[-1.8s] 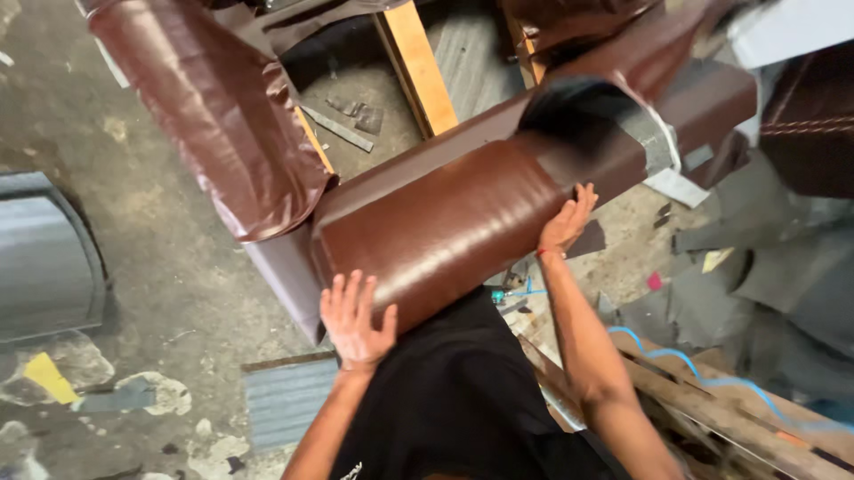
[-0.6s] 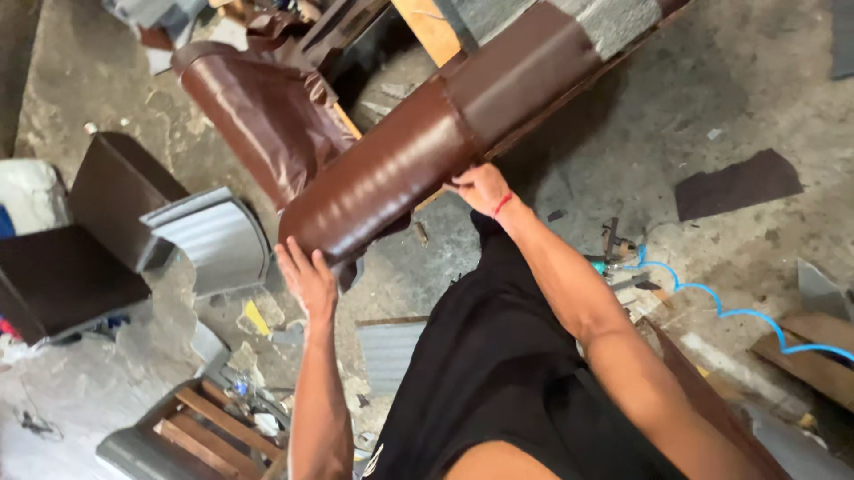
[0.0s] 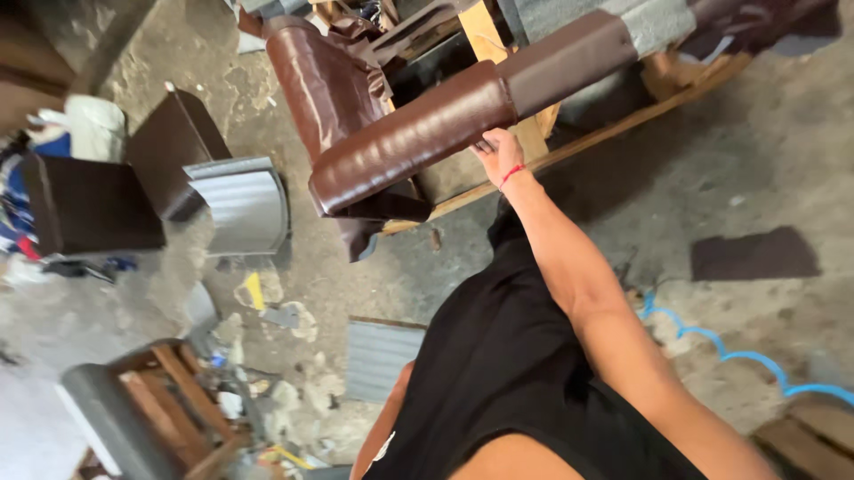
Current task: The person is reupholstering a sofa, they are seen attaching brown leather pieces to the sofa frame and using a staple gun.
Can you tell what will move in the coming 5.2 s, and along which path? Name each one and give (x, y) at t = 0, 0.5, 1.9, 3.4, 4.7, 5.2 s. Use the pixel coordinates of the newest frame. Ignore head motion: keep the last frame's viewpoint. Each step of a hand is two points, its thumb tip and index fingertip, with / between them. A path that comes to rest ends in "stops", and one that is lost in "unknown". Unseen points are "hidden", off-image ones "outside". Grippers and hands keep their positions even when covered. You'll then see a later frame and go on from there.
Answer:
brown leather backrest cover: (411, 136) (405, 144) (367, 135) (349, 110) (352, 170) (318, 170)
left hand: (444, 352)/(445, 350) (451, 307)/(459, 307) (402, 136)/(401, 128) (371, 168)/(365, 143) (338, 187)/(336, 183) (299, 160)/(282, 183)
right hand: (490, 130)/(493, 131) (492, 139)/(486, 125) (348, 198)/(322, 192) (364, 201)/(329, 190) (347, 191)/(310, 184) (307, 143)/(300, 151)

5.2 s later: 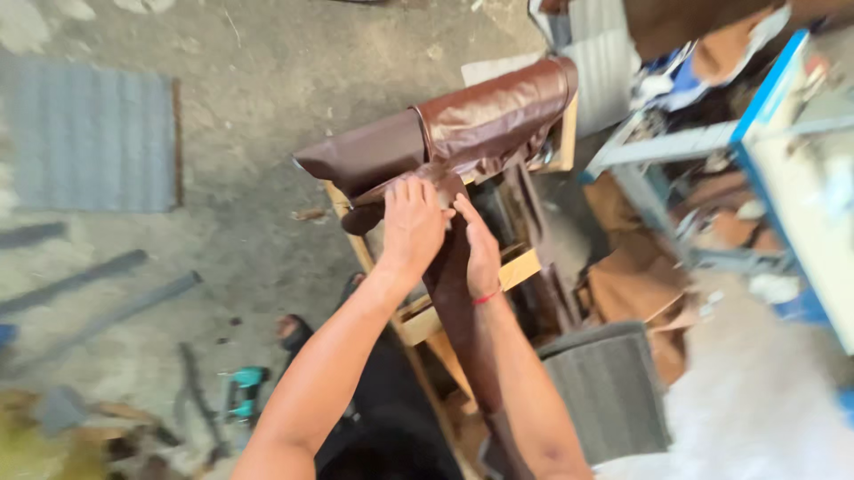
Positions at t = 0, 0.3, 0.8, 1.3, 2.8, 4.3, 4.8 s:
brown leather backrest cover: (454, 267) (482, 286) (455, 289) (441, 277) (450, 270) stops
brown leather cover with tan backing: hidden hidden hidden hidden hidden (622, 421) (590, 466)
bunch of gray foam sheets: (607, 393) (607, 393) (607, 393) (607, 393) (583, 394) (536, 439) (521, 478)
left hand: (457, 213)/(430, 184) (454, 220)/(432, 193) (471, 212)/(437, 167) (459, 200)/(431, 166) outside (586, 415)/(581, 401) outside
right hand: (475, 223)/(462, 198) (462, 264)/(473, 231) (539, 367)/(539, 356) (544, 400)/(549, 389) (645, 424)/(672, 405) outside outside/(641, 460)

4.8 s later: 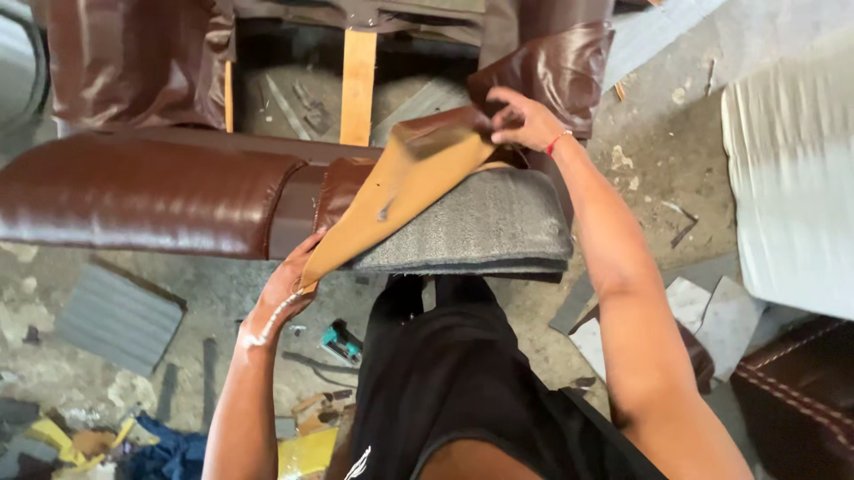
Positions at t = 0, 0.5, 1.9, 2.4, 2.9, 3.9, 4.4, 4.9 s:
brown leather cover with tan backing: (400, 180) (403, 193) (421, 221) (448, 236) (451, 240) (467, 204) (473, 253) (463, 242)
bunch of gray foam sheets: (470, 224) (470, 224) (470, 224) (470, 224) (457, 218) (451, 184) hidden hidden
left hand: (316, 266)/(339, 248) (319, 286)/(343, 265) (295, 283)/(269, 254) (444, 251)/(460, 232) (457, 263)/(459, 231) (461, 224)/(470, 213) (450, 286)/(484, 268) (442, 301)/(479, 273)
right hand: (504, 136)/(506, 92) (497, 155)/(503, 121) (561, 273)/(552, 262) (596, 231)/(587, 225) (526, 301)/(519, 290) (478, 229)/(474, 216) (564, 295)/(553, 280) (546, 298)/(540, 298)

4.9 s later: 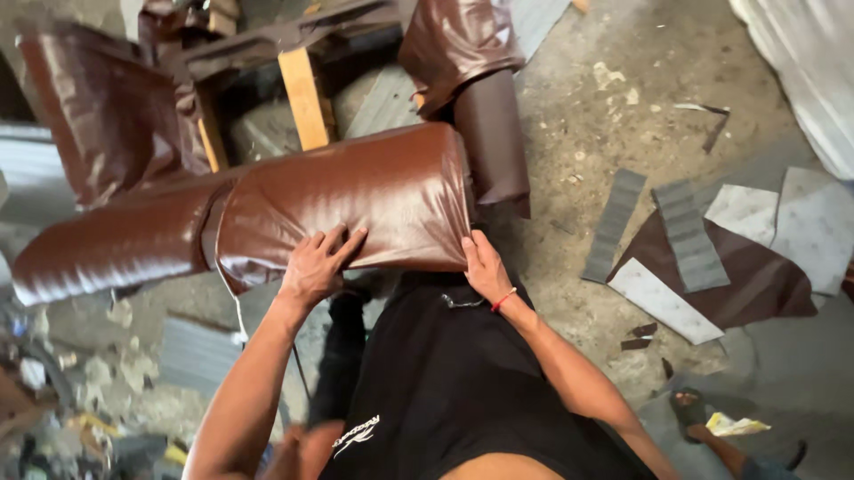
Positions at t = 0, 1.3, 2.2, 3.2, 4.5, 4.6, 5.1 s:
brown leather cover with tan backing: (347, 207) (289, 117) (293, 25) (362, 12) (357, 52) (358, 58) (319, 101)
bunch of gray foam sheets: hidden (313, 145) (294, 103) (302, 103) (310, 116) (308, 117) (308, 162)
left hand: (337, 267)/(360, 231) (329, 137)/(327, 109) (313, 76)/(327, 69) (318, 89)/(330, 68) (338, 111)/(348, 80) (342, 112)/(348, 83) (359, 150)/(367, 124)
right hand: (466, 240)/(466, 242) (429, 79)/(427, 96) outside outside (421, 22)/(418, 6) (421, 30)/(415, 11) (417, 98)/(412, 76)

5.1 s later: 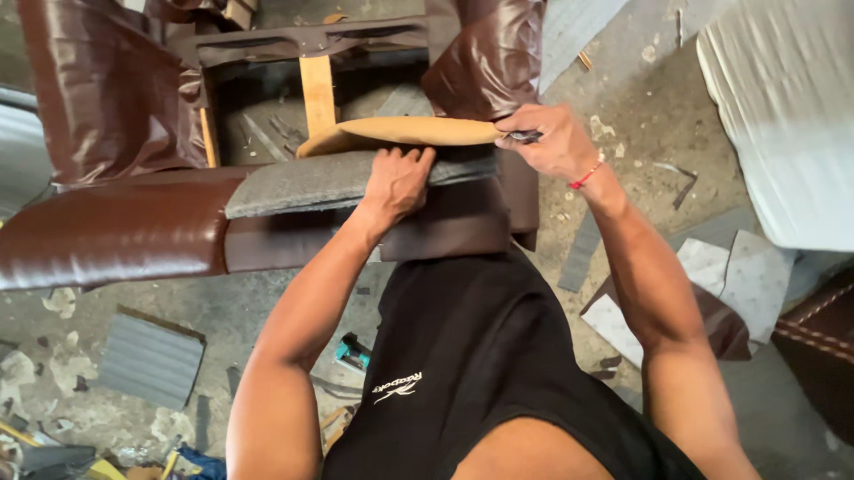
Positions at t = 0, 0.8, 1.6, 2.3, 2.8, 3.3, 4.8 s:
brown leather cover with tan backing: (407, 132) (442, 169) (422, 210) (422, 200) (415, 198) (370, 219) (359, 227)
bunch of gray foam sheets: (354, 180) (364, 221) (328, 220) (305, 223) (305, 223) hidden hidden
left hand: (417, 178)/(428, 155) (433, 251)/(451, 217) (436, 248)/(442, 226) (437, 142)/(417, 146) (385, 152)/(381, 156) (195, 319)/(176, 313) (354, 276)/(362, 268)
right hand: (502, 145)/(502, 125) (522, 201)/(503, 196) (501, 307)/(482, 300) (483, 290)/(471, 287) (477, 290)/(466, 281) (479, 286)/(461, 273) (485, 276)/(467, 277)

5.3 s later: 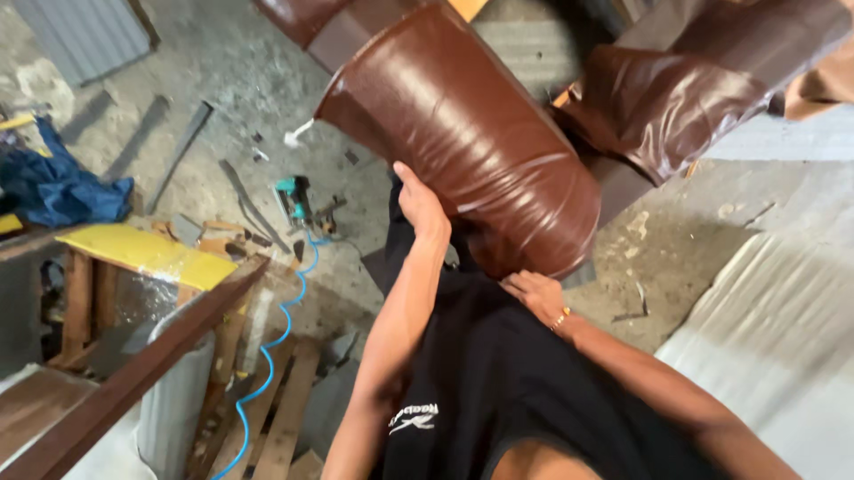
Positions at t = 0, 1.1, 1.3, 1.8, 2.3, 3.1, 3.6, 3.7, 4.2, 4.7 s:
brown leather cover with tan backing: (460, 140) (456, 136) (460, 129) (458, 136) (457, 146) (454, 133) (459, 127) (457, 132) (450, 139) (444, 145)
left hand: (398, 171)/(423, 171) (418, 169)/(428, 157) (418, 165)/(427, 150) (391, 185)/(421, 171) (416, 206)/(446, 198) (446, 195)/(457, 180) (437, 195)/(447, 180) (431, 198)/(442, 183) unknown
right hand: (509, 301)/(500, 291) (498, 266)/(480, 247) (483, 220)/(480, 189) (475, 230)/(458, 198) (469, 241)/(461, 202) (525, 186)/(519, 156) (517, 205)/(526, 163) (547, 150)/(543, 120) (618, 225)/(606, 225) (581, 188)/(591, 199)

